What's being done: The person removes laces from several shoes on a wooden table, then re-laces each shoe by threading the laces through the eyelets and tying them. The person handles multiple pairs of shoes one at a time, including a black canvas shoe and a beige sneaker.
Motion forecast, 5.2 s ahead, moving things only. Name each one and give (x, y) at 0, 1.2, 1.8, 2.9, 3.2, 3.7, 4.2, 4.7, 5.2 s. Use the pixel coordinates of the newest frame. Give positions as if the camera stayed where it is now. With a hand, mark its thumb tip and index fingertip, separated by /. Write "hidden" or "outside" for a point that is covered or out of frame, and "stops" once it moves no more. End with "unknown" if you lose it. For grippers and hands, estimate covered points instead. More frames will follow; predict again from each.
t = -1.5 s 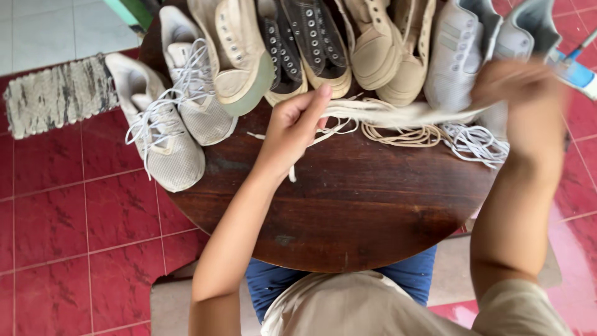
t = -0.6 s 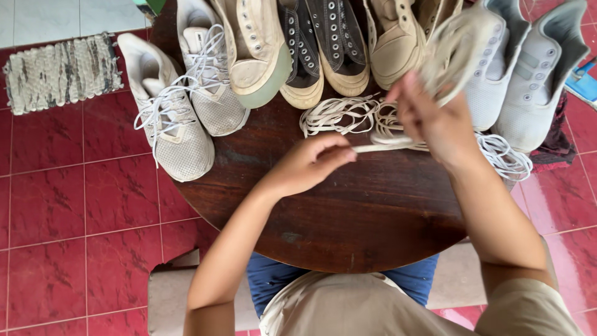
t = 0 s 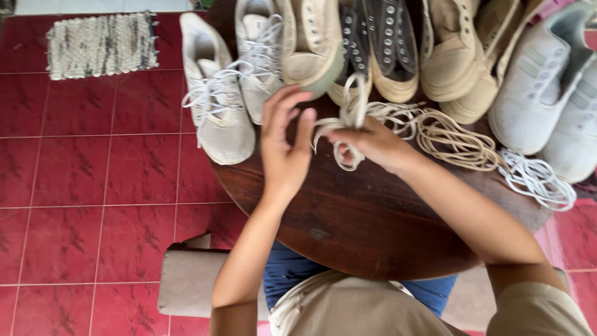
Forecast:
white mesh sneaker: (259, 58) hidden (413, 144) (424, 128) (431, 124) (431, 125) (426, 129) (423, 121) (446, 97)
cream shoelace bundle: (350, 126) (321, 140) stops
white shoelace: (261, 54) hidden (418, 154) (453, 136) (445, 142) (434, 147) (439, 151) (430, 149) (426, 115)
left hand: (311, 112)/(310, 96) (267, 130)/(260, 118) (407, 143)/(408, 131) (404, 144)/(419, 138) (410, 142)/(414, 141) (405, 171)/(375, 170) (419, 147)/(425, 134) (421, 139)/(424, 135) (393, 113)/(396, 110)

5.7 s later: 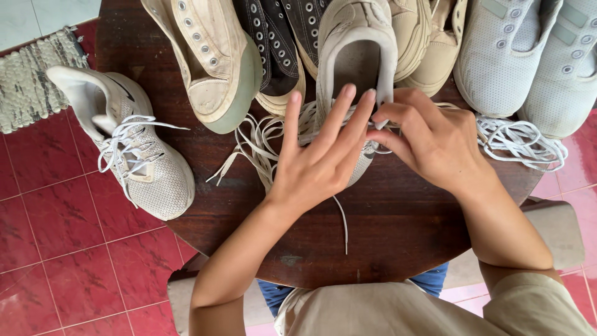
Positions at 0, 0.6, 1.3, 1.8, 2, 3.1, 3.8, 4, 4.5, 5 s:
white mesh sneaker: (353, 98) (353, 100) (353, 106) (344, 108) stops
white shoelace: (366, 145) (331, 121) (331, 127) (335, 139) (353, 122) (341, 137) (341, 139) (338, 142) (345, 137) (360, 122)
left hand: (356, 135)/(353, 120) (287, 96)/(292, 67) (230, 91)/(228, 74) (317, 126)/(331, 109) (317, 120)/(327, 108) (314, 123)/(324, 111) (317, 131)/(325, 124) (317, 129)/(322, 125) (324, 126)/(323, 117) (321, 127)/(325, 118)
right hand: (369, 135)/(389, 109) (371, 128)/(399, 102) (376, 122)/(393, 100) (351, 122)/(352, 113) (389, 96)/(406, 91) (357, 112)/(358, 113) (342, 130)/(346, 129) (347, 119)/(355, 117) (359, 123)/(349, 120) (395, 100)/(405, 96)

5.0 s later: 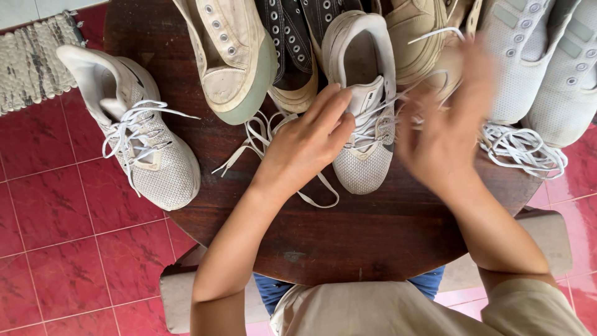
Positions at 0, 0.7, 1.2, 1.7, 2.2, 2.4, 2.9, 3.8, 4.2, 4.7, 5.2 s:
white shoelace: (375, 119) (363, 134) (366, 130) (358, 136) (355, 136) (356, 136) (349, 133) (365, 139) (363, 137) (338, 114) (344, 128)
left hand: (337, 123)/(341, 114) (337, 120)/(342, 115) (343, 122)/(344, 116) (337, 122)/(345, 117) (329, 124)/(341, 112) (332, 127)/(344, 114) (329, 130)/(347, 111) (355, 122)/(358, 124) (360, 129)/(360, 117) (288, 97)/(295, 89) (343, 115)/(354, 90)
right hand: (412, 100)/(422, 96) (372, 112)/(380, 114) (378, 107)/(384, 109) (367, 109)/(367, 97) (359, 117)/(360, 108) (353, 127)/(360, 117) (362, 125)/(359, 120) (370, 134)/(381, 118) (375, 129)/(388, 117) (364, 133)/(390, 112) (365, 136)/(386, 115)

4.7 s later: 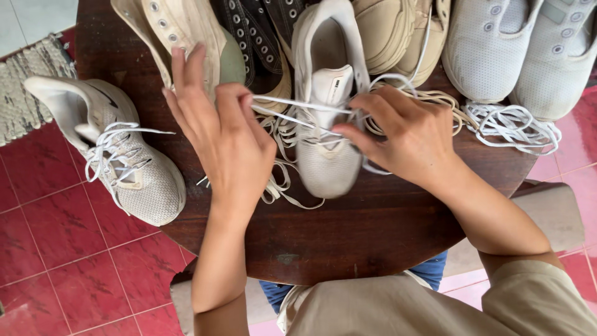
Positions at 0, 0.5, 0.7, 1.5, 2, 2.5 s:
white shoelace: (308, 114) (316, 128) (297, 112) (334, 134) (354, 128) (326, 141)
left hand: (253, 104)/(260, 94) (313, 115)/(321, 88) (230, 101)/(232, 88) (316, 113)/(320, 96) (337, 115)/(337, 112) (294, 110)/(298, 93)
right hand: (337, 131)/(360, 106) (340, 133)/(358, 109) (336, 131)/(358, 111) (338, 131)/(355, 109) (352, 122)/(354, 111) (344, 132)/(349, 125)

